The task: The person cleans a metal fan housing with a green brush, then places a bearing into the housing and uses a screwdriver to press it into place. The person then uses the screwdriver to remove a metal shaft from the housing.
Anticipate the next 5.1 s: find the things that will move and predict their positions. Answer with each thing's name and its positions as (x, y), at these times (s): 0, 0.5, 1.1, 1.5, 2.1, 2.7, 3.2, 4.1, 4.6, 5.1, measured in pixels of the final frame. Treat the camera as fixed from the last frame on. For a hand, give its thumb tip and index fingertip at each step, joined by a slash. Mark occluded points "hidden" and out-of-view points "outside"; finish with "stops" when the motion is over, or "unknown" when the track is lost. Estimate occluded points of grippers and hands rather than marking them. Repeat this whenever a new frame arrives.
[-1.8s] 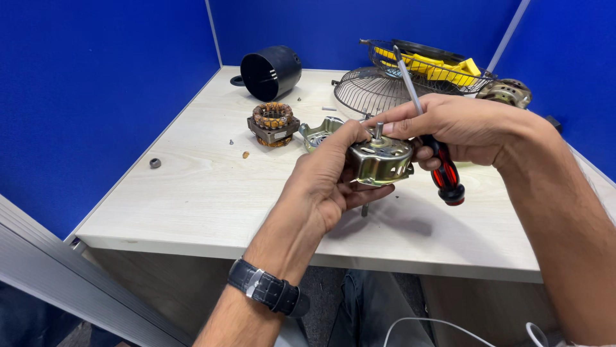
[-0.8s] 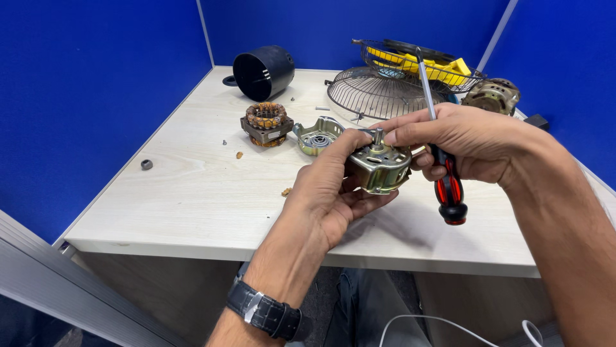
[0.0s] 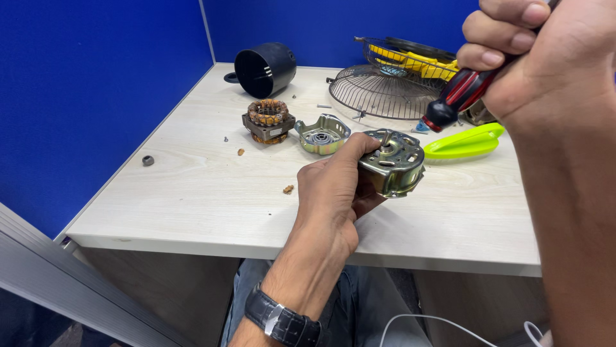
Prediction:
brass-colored metal motor housing: (393, 163) (394, 162) (388, 163) (386, 152) (380, 155) (386, 166) (389, 165) (386, 156) (383, 160) (381, 155)
metal rotor with shaft: (387, 143) (385, 141) (385, 144) (374, 134) (366, 142) (387, 147) (385, 140) (374, 132) (361, 140) (359, 138)
red and black screwdriver: (476, 79) (507, 29) (444, 95) (477, 177) (432, 191) (441, 186) (450, 187) (425, 173) (455, 163) (474, 52)
left hand: (374, 140)/(379, 152) (373, 141)/(379, 153) (373, 138)/(372, 151) (359, 135)/(371, 149) (353, 144)/(371, 155) (369, 139)/(371, 165) (369, 138)/(376, 158) (345, 130)/(362, 144) (346, 136)/(365, 149) (347, 132)/(360, 150)
right hand: outside/(557, 26) outside/(530, 18) outside/(500, 30) (431, 92)/(434, 134) (388, 130)/(405, 147) (403, 137)/(417, 149) (397, 130)/(433, 152) (389, 133)/(398, 134) (412, 108)/(417, 130) outside/(510, 14)

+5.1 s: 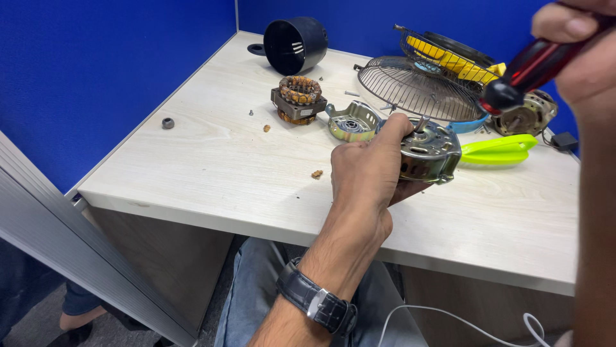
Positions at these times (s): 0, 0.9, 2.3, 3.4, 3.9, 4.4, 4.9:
brass-colored metal motor housing: (427, 152) (447, 156) (447, 148) (402, 173) (416, 177) stops
metal rotor with shaft: (420, 129) (440, 134) hidden (377, 129) (361, 138) (373, 143) (413, 135)
red and black screwdriver: (541, 60) (506, 91) (510, 223) (489, 229) (497, 189) (475, 175) (483, 178)
left hand: (411, 121)/(414, 142) (427, 123)/(428, 154) (435, 113)/(433, 149) (373, 109)/(379, 32) (360, 123)/(324, 69) (377, 128)/(350, 93) (415, 113)/(393, 72)
right hand: outside/(595, 24) outside/(545, 33) (446, 145)/(451, 171) (430, 167)/(427, 194) (468, 165)/(472, 156) (458, 153)/(458, 143) (439, 101)/(423, 103)

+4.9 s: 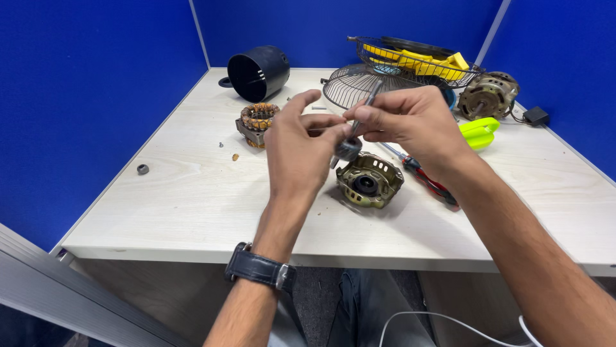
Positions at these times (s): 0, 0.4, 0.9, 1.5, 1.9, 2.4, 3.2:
brass-colored metal motor housing: (370, 180) (370, 180) (375, 177) (377, 162) (364, 131) (373, 142) (290, 121)
metal rotor with shaft: (348, 146) (378, 131) (401, 134) (371, 150) (346, 140) (331, 147) (305, 158)
left hand: (343, 126)/(317, 91) (305, 138)/(306, 130) (400, 206)/(342, 161) (388, 183)/(339, 115) (395, 157)/(317, 91) (380, 126)/(368, 114) (274, 94)/(274, 96)
right hand: (362, 111)/(353, 113) (409, 95)/(391, 103) (415, 88)/(415, 95) (384, 110)/(386, 109) (407, 120)/(398, 124) (383, 160)/(367, 163) (367, 122)/(370, 128)

